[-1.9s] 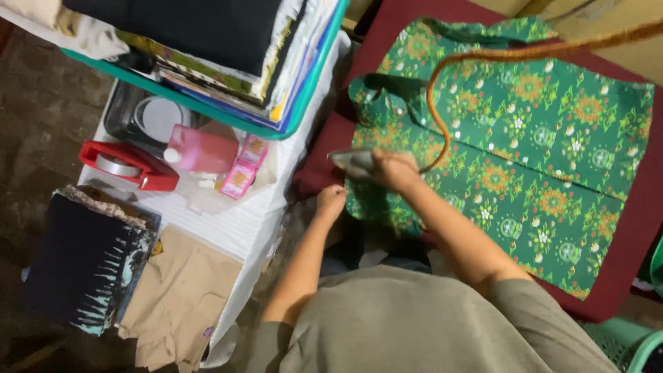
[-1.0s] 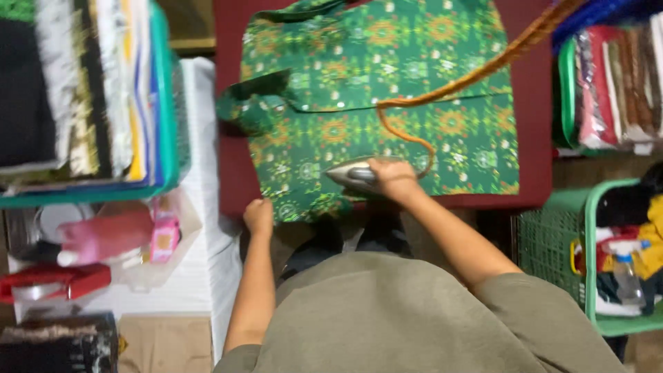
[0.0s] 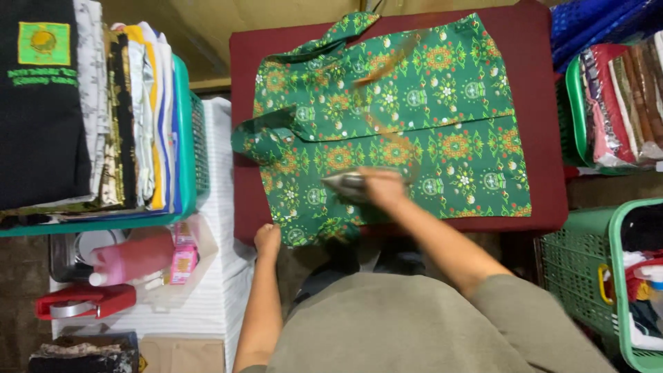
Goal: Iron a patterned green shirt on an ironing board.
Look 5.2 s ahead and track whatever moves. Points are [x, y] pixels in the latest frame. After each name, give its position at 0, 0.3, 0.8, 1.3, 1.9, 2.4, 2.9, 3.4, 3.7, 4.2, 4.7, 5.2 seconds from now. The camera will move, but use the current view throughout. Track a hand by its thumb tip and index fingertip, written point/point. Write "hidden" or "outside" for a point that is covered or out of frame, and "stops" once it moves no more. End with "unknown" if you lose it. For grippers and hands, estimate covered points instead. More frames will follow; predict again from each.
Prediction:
silver and grey clothes iron: [354, 185] [335, 175] [450, 169] [511, 138] [513, 53] [520, 63] [520, 63] [520, 63] [520, 63] [520, 63] [510, 54] [493, 70]
green patterned shirt: [383, 130] [383, 130] [383, 130] [383, 130] [383, 130] [380, 126] [371, 130] [373, 158] [366, 162] [377, 141] [388, 119] [375, 119]
left hand: [276, 224]/[277, 231] [273, 222]/[274, 229] [327, 193]/[315, 173] [339, 177]/[331, 166] [312, 199]/[299, 193] [273, 208]/[259, 211] [258, 205]/[259, 209] [246, 235]/[248, 235] [252, 217]/[247, 215] [286, 123]/[288, 116] [283, 114]/[278, 95] [265, 110]/[263, 111]
right hand: [371, 181]/[363, 170] [346, 171]/[345, 165] [469, 166]/[473, 163] [531, 136]/[542, 130] [521, 62]/[530, 39] [519, 177]/[535, 172] [517, 174]/[519, 178] [525, 218]/[526, 223] [507, 217]/[519, 216] [502, 145]/[505, 142] [521, 53]/[530, 33] [510, 69]/[520, 61]

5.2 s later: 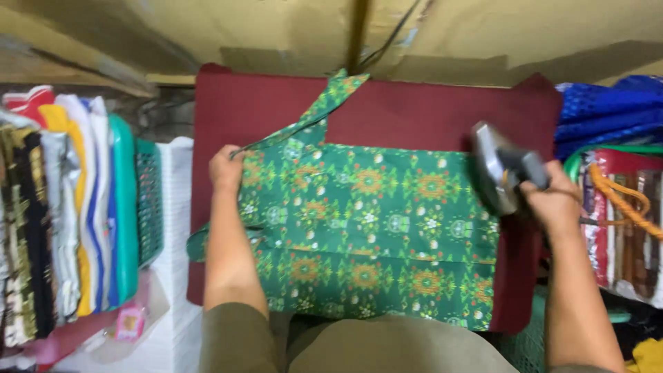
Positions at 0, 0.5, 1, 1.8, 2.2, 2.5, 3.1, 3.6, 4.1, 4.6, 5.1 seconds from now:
silver and grey clothes iron: [504, 169] [345, 197] [287, 175] [250, 175] [250, 186] [249, 164] [245, 168] [321, 195] [348, 168] [399, 164] [502, 172]
green patterned shirt: [357, 233] [371, 229] stops
left hand: [242, 153]/[240, 152] [245, 155]/[237, 160] [233, 165]/[233, 175] [262, 240]/[264, 241] [238, 211]/[249, 209] [245, 213]/[249, 215] [245, 216]/[244, 215] [249, 216]/[245, 216] [248, 220]/[243, 215] [303, 228]/[278, 208] [357, 223]/[340, 200]
right hand: [521, 187]/[534, 180] [355, 211]/[354, 198] [291, 180]/[292, 168] [254, 181]/[252, 167] [256, 193]/[253, 180] [255, 167]/[252, 156] [253, 170]/[249, 162] [322, 203]/[324, 180] [358, 171]/[359, 162] [418, 173]/[421, 160] [523, 180]/[528, 164]

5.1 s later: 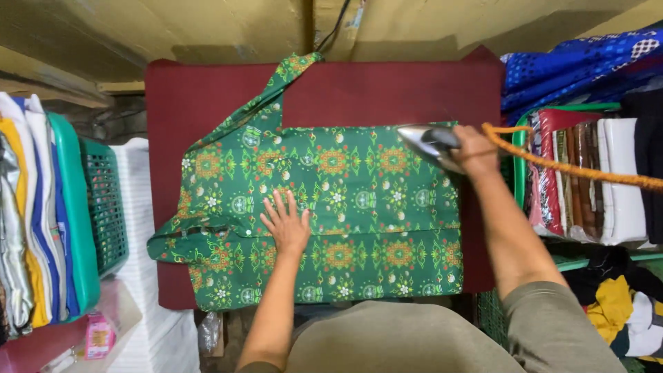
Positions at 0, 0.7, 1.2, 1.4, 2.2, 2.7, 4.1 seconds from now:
silver and grey clothes iron: [435, 146] [340, 169] [259, 209] [293, 200] [440, 206] [328, 218] [373, 214]
left hand: [307, 212]/[288, 192] [253, 245]/[249, 242] [236, 250]/[220, 240] [248, 239]/[223, 236] [234, 234]/[216, 233] [217, 236]/[210, 230] [230, 233]/[217, 233]
right hand: [452, 149]/[453, 134] [358, 171]/[356, 158] [271, 207]/[270, 197] [308, 201]/[309, 191] [458, 209]/[461, 201] [342, 221]/[342, 207] [387, 220]/[389, 209]

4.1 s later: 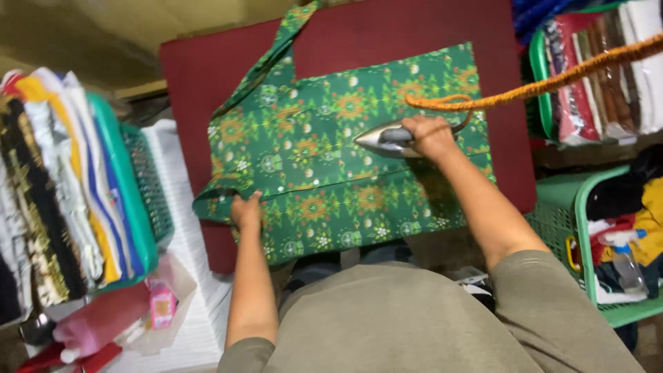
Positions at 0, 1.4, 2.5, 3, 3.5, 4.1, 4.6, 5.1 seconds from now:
silver and grey clothes iron: [393, 140] [371, 154] [274, 189] [278, 187] [266, 189] [260, 190] [302, 149] [235, 156]
left hand: [259, 193]/[246, 196] [246, 200]/[239, 200] [268, 252]/[256, 233] [266, 251]/[255, 231] [267, 250]/[255, 231] [265, 250]/[252, 231] [249, 224]/[238, 214] [249, 202]/[238, 191]
right hand: [408, 142]/[407, 130] [383, 151]/[379, 136] [280, 187]/[279, 170] [283, 177]/[282, 169] [278, 181]/[276, 171] [269, 186]/[268, 172] [306, 146]/[308, 130] [245, 155]/[244, 138]

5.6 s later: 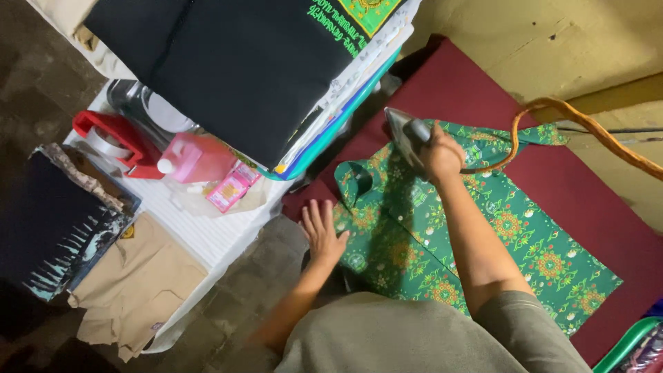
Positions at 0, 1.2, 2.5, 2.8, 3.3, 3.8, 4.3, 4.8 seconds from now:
silver and grey clothes iron: [410, 138] [415, 177] [400, 138] [391, 148] [435, 220] [442, 185] [414, 151] [389, 152]
right hand: [420, 143]/[434, 132] [437, 178]/[443, 168] [414, 143]/[422, 135] [411, 151]/[416, 143] [438, 220]/[451, 210] [449, 196]/[464, 188] [424, 158]/[438, 149] [407, 160]/[414, 151]

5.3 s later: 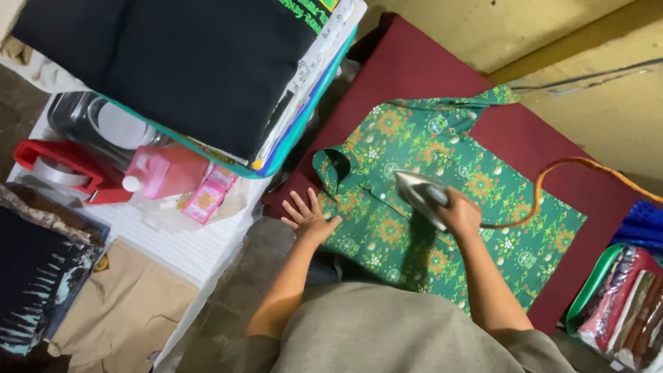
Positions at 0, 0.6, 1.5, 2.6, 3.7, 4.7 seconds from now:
silver and grey clothes iron: [425, 198] [447, 188] [544, 228] [438, 199] [439, 224] [522, 281]
left hand: [341, 219]/[308, 188] [336, 218]/[304, 186] [372, 241]/[340, 210] [372, 240]/[339, 209] [374, 241]/[342, 209] [375, 236]/[342, 202]
right hand: [429, 200]/[442, 191] [457, 196]/[468, 189] [562, 234]/[572, 228] [456, 207]/[459, 196] [456, 231]/[459, 217] [534, 286]/[542, 280]

